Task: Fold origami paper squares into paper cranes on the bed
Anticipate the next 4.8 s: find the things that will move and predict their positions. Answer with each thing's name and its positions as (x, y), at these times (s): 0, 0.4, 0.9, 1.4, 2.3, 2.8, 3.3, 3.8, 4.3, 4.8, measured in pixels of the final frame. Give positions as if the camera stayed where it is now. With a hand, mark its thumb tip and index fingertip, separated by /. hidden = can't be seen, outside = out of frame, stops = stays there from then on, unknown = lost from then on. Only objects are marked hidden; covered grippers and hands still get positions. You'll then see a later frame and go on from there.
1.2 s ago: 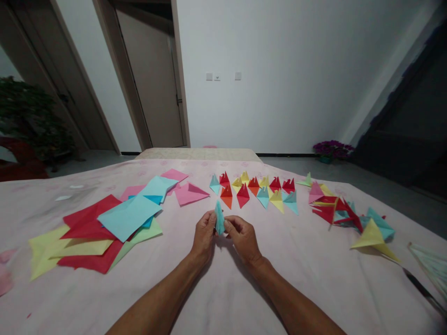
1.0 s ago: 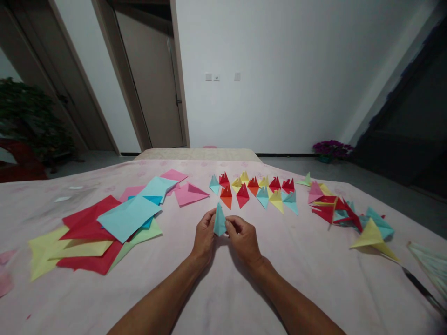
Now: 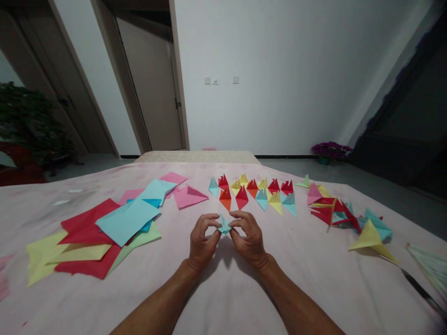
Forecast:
light blue folded origami paper: (224, 227) (227, 234) (226, 229) (228, 231) (221, 230) (223, 236) (222, 238) (219, 233) stops
left hand: (220, 229)/(220, 229) (221, 234)/(224, 234) (220, 230)/(220, 231) (226, 225)/(225, 230) (216, 224)/(213, 219) (217, 234)/(221, 231) (223, 251)/(224, 230) (218, 239)/(216, 223) (213, 234)/(213, 220) (211, 231)/(212, 218)
right hand: (234, 227)/(229, 227) (237, 228)/(229, 231) (232, 228)/(227, 229) (230, 220)/(229, 222) (235, 233)/(230, 229) (231, 238)/(223, 234) (231, 238)/(224, 236) stops

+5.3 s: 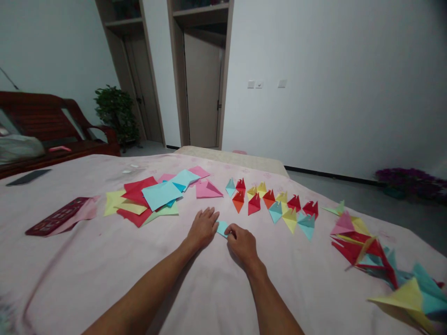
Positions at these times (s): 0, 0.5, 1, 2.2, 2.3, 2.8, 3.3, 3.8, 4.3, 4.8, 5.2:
light blue folded origami paper: (223, 228) (224, 225) (225, 219) (225, 227) stops
left hand: (218, 223)/(220, 213) (216, 226)/(221, 213) (214, 225)/(224, 217) (221, 223)/(226, 219) (221, 221)/(226, 220) (222, 217)/(221, 219) (221, 218)/(222, 215) (225, 224)/(229, 217) (227, 225)/(227, 217) (227, 225)/(229, 213) (228, 225)/(229, 212)
right hand: (232, 235)/(227, 234) (234, 233)/(228, 234) (232, 229)/(228, 226) (232, 226)/(229, 220) (232, 226)/(229, 221) (231, 221)/(232, 224) (232, 222)/(233, 221) (231, 222)/(231, 223) (232, 222)/(232, 221) (232, 217)/(232, 213) (233, 215)/(231, 211)

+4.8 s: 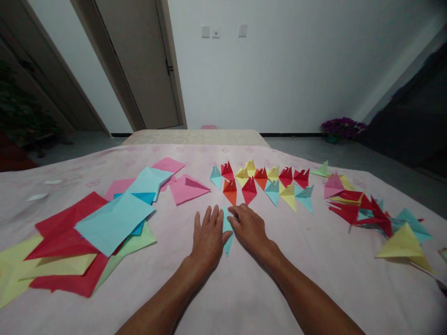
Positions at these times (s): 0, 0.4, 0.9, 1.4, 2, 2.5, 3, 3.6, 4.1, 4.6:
left hand: (227, 230)/(225, 212) (228, 230)/(224, 211) (228, 230)/(225, 211) (228, 229)/(225, 212) (227, 232)/(230, 217) (224, 235)/(229, 221) (222, 241)/(230, 229) (236, 242)/(226, 236) (223, 227)/(223, 229) (220, 231)/(218, 218)
right hand: (231, 218)/(230, 213) (231, 216)/(227, 209) (230, 215)/(226, 209) (230, 218)/(227, 212) (233, 221)/(225, 213) (233, 217)/(225, 208) (246, 219)/(238, 218) (245, 234)/(236, 228) (241, 227)/(236, 214) (236, 223)/(237, 206)

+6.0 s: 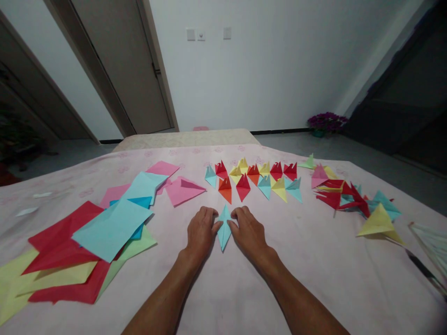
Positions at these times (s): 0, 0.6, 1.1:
left hand: (219, 222)/(217, 215) (223, 227)/(225, 213) (223, 227)/(226, 213)

